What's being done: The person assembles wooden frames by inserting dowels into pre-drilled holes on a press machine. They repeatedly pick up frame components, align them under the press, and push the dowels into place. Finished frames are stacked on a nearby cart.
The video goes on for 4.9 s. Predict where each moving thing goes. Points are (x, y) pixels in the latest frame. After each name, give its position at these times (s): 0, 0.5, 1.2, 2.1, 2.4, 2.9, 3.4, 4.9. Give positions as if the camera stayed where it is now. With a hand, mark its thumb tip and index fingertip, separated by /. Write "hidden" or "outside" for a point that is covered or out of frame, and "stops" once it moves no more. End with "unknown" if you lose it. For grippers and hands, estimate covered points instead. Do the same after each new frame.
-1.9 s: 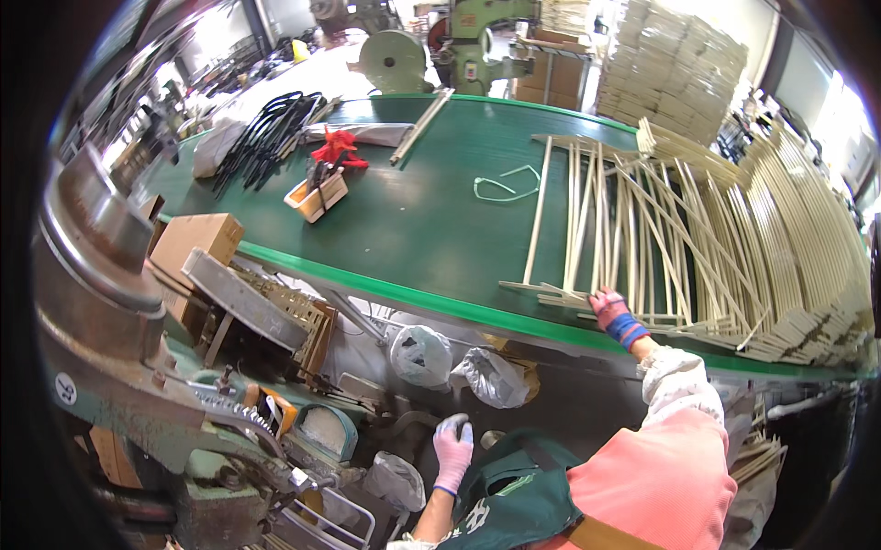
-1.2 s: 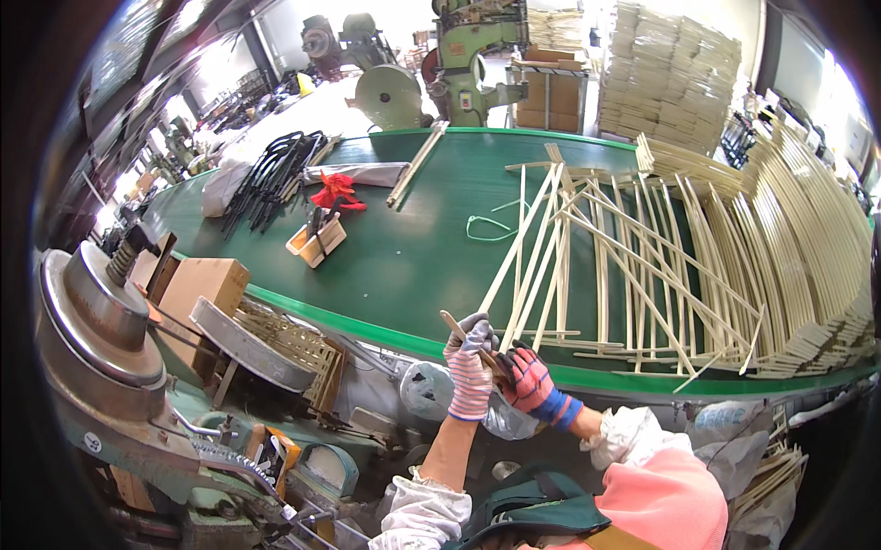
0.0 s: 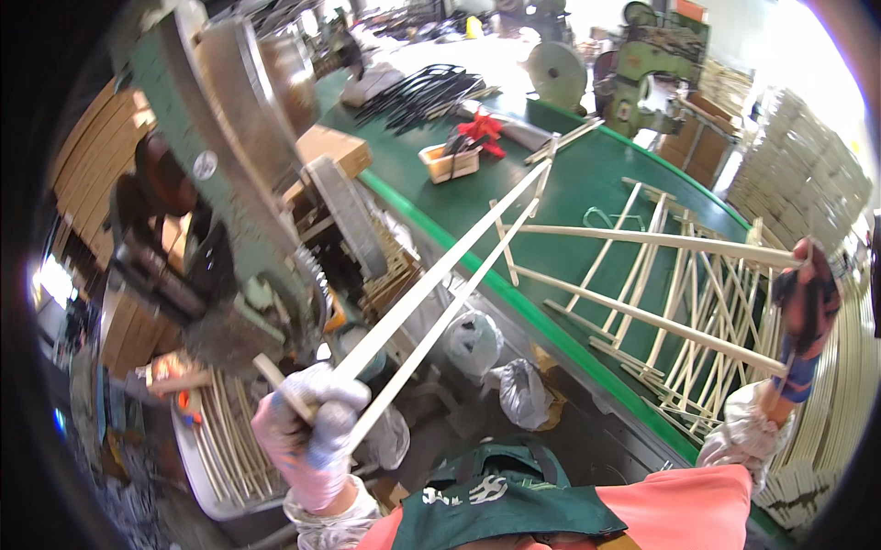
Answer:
cream two-rod frame: (440, 296) (336, 454) (381, 445) (368, 432) (359, 435) (351, 457) (348, 496) (383, 520)
cream two-rod frame: (640, 278) (552, 318) (388, 393) (382, 393) stops
left hand: (341, 409)/(342, 394) (210, 547)/(218, 532) (342, 395)/(347, 405) (334, 383)/(339, 394) (335, 385)/(341, 389) (315, 405)/(331, 410) (308, 457)/(321, 457) (358, 531)/(360, 520)
right hand: (808, 267)/(799, 247) (631, 209)/(584, 201) (352, 388)/(354, 394) (370, 353)/(371, 355) (377, 352)/(380, 352) (369, 344)/(374, 347) (380, 346)/(380, 342) (390, 521)/(391, 520)

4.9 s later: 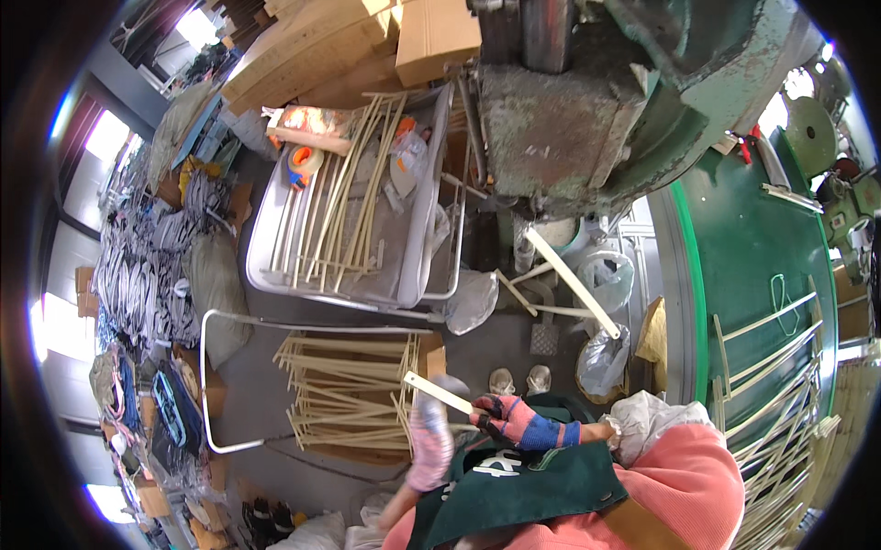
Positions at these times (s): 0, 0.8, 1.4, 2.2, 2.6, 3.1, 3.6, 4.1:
cream two-rod frame: (447, 399) (496, 302) (478, 304) (493, 267) (495, 259) (477, 264) (412, 340) (482, 403)
cream two-rod frame: (567, 286) (556, 267) (565, 279) (562, 268) (562, 268) (537, 280) (429, 412) (539, 432)
left hand: (430, 406)/(435, 393) (528, 242)/(533, 259) (527, 245)/(529, 262) (482, 278)/(482, 293) (480, 272)/(478, 288) (484, 274)/(459, 272) (201, 342)/(211, 334) (420, 446)/(419, 436)
right hand: (473, 417)/(469, 413) (567, 275)/(548, 244) (566, 273)/(549, 230) (578, 278)/(575, 285) (576, 281)/(574, 285) (559, 301)/(552, 308) (625, 316)/(630, 290) (610, 366)/(602, 352)

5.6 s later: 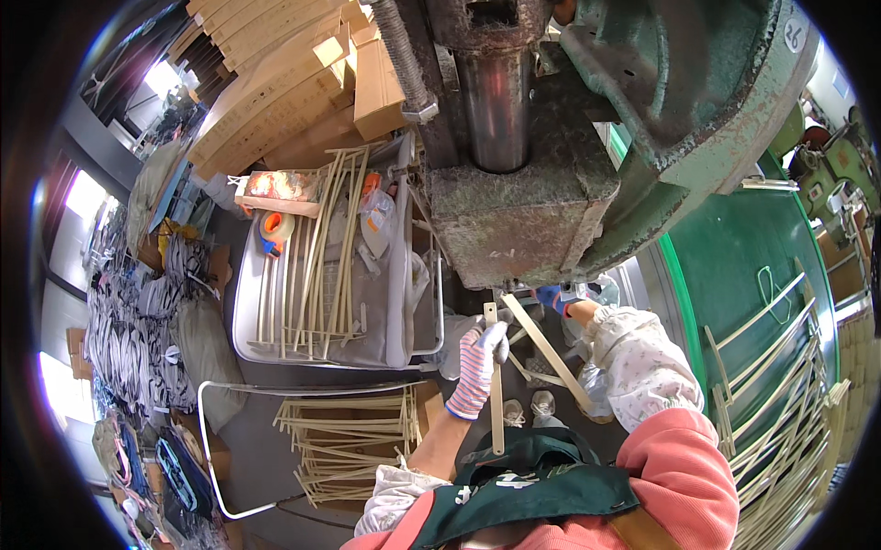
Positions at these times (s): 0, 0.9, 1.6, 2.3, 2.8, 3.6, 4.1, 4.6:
cream two-rod frame: (494, 374) (502, 364) (479, 364) (467, 353) (477, 362) (473, 329) (473, 324) (457, 385)
cream two-rod frame: (545, 355) (554, 353) (545, 357) (541, 356) (533, 340) (552, 311) (555, 305) (569, 366)
left hand: (502, 324)/(506, 336) (503, 316)/(507, 300) (503, 309)/(513, 304) (511, 300)/(517, 298) (510, 301)/(514, 295) (451, 357)/(456, 375) (447, 358)/(451, 371) (435, 439)/(407, 407)
right hand: (535, 282)/(540, 275) (520, 304)/(512, 295) (510, 300)/(508, 293) (519, 301)/(520, 293) (524, 351)/(529, 305) (577, 324)/(568, 312) (578, 322)/(573, 305) (614, 400)/(607, 380)

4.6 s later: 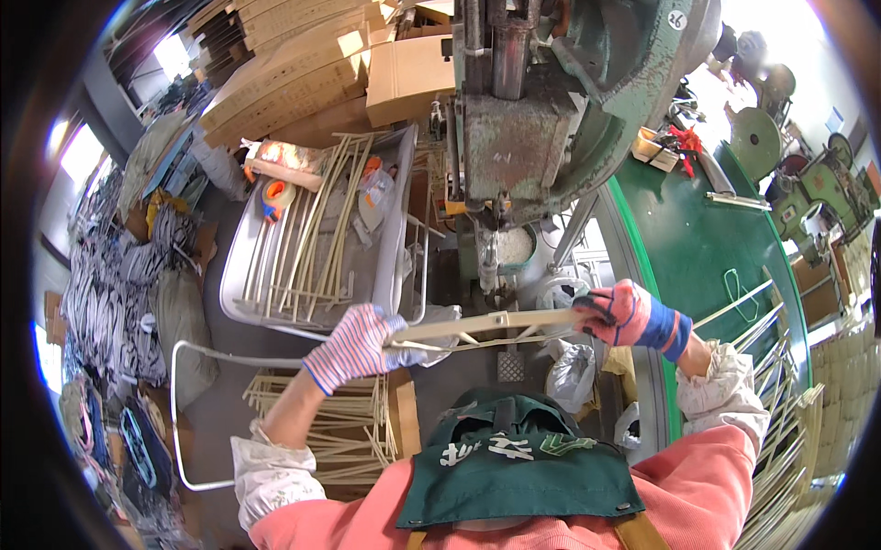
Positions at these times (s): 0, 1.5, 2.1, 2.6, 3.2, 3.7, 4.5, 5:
cream two-rod frame: (440, 331) (322, 443) (340, 432) (328, 469) (322, 470) (317, 454) stops
cream two-rod frame: (544, 320) (331, 431) (328, 430) (322, 459) (323, 462) (320, 447) stops
left hand: (420, 363)/(395, 334) (361, 435)/(361, 437) (347, 470)/(347, 484) (334, 480)/(334, 484) (324, 479)/(316, 486) (322, 470)/(305, 475) (349, 419)/(328, 417) (349, 395)/(331, 407)
right hand: (587, 333)/(580, 311) (405, 456)/(385, 428) (364, 424)/(358, 414) (357, 458)/(352, 449) (367, 444)/(365, 432) (367, 443)/(366, 439) (402, 393)/(406, 388) (399, 405)/(400, 401)

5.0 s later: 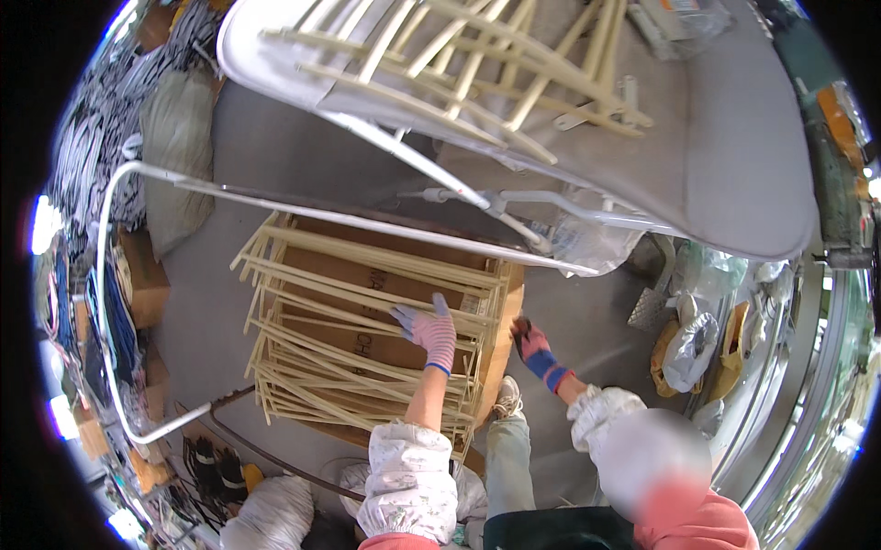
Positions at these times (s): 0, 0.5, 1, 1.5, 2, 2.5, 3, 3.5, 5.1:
cream two-rod frame: hidden hidden hidden hidden hidden hidden (802, 505) (800, 496) (827, 457)
cream two-rod frame: hidden hidden hidden hidden hidden hidden (802, 514) (797, 509) (826, 470)
left hand: (440, 296)/(395, 307) (453, 319)/(441, 324) (459, 312)/(435, 324) (511, 232)/(471, 242) (539, 382)/(529, 381) (645, 426)/(636, 414) (799, 411)/(814, 387) (800, 452)/(811, 444) (793, 458)/(789, 454)
right hand: (514, 328)/(513, 321) (551, 292)/(553, 273) (548, 290)/(546, 269) (596, 354)/(593, 337) (687, 448)/(685, 441) (755, 423)/(767, 402) (806, 412)/(812, 408) (776, 521)/(775, 534) (767, 520)/(768, 519)

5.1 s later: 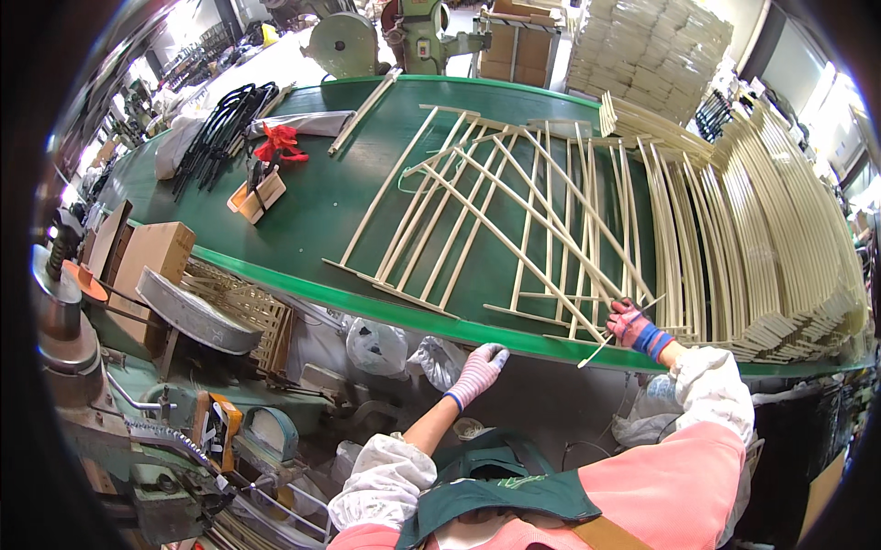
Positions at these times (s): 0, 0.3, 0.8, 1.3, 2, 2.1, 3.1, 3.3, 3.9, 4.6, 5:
cream two-rod frame: (530, 241) (514, 217) (477, 279) (371, 517) outside outside (313, 530) (321, 527) (347, 543) (282, 523) (265, 510)
cream two-rod frame: (553, 227) (530, 200) (465, 261) (351, 496) (305, 480) (306, 479) (304, 510) (313, 516) (361, 532) (274, 499) (278, 493)
left hand: (506, 352)/(504, 350) (508, 330)/(496, 313) (450, 313)/(346, 307) (414, 493)/(374, 479) (288, 545)/(295, 534) (283, 547)/(291, 534) (283, 520)/(288, 508) (268, 545)/(272, 537) (352, 519)/(357, 509) (267, 502)/(269, 494) (259, 481)/(274, 492)
right hand: (606, 329)/(606, 325) (632, 253)/(629, 247) (774, 43)/(759, 0) (352, 473)/(353, 454) (306, 470)/(316, 470) (306, 469)/(316, 470) (355, 524)/(317, 495) (359, 506)/(335, 501) (368, 489)/(359, 500) (305, 489)/(306, 487) (298, 485)/(299, 480)

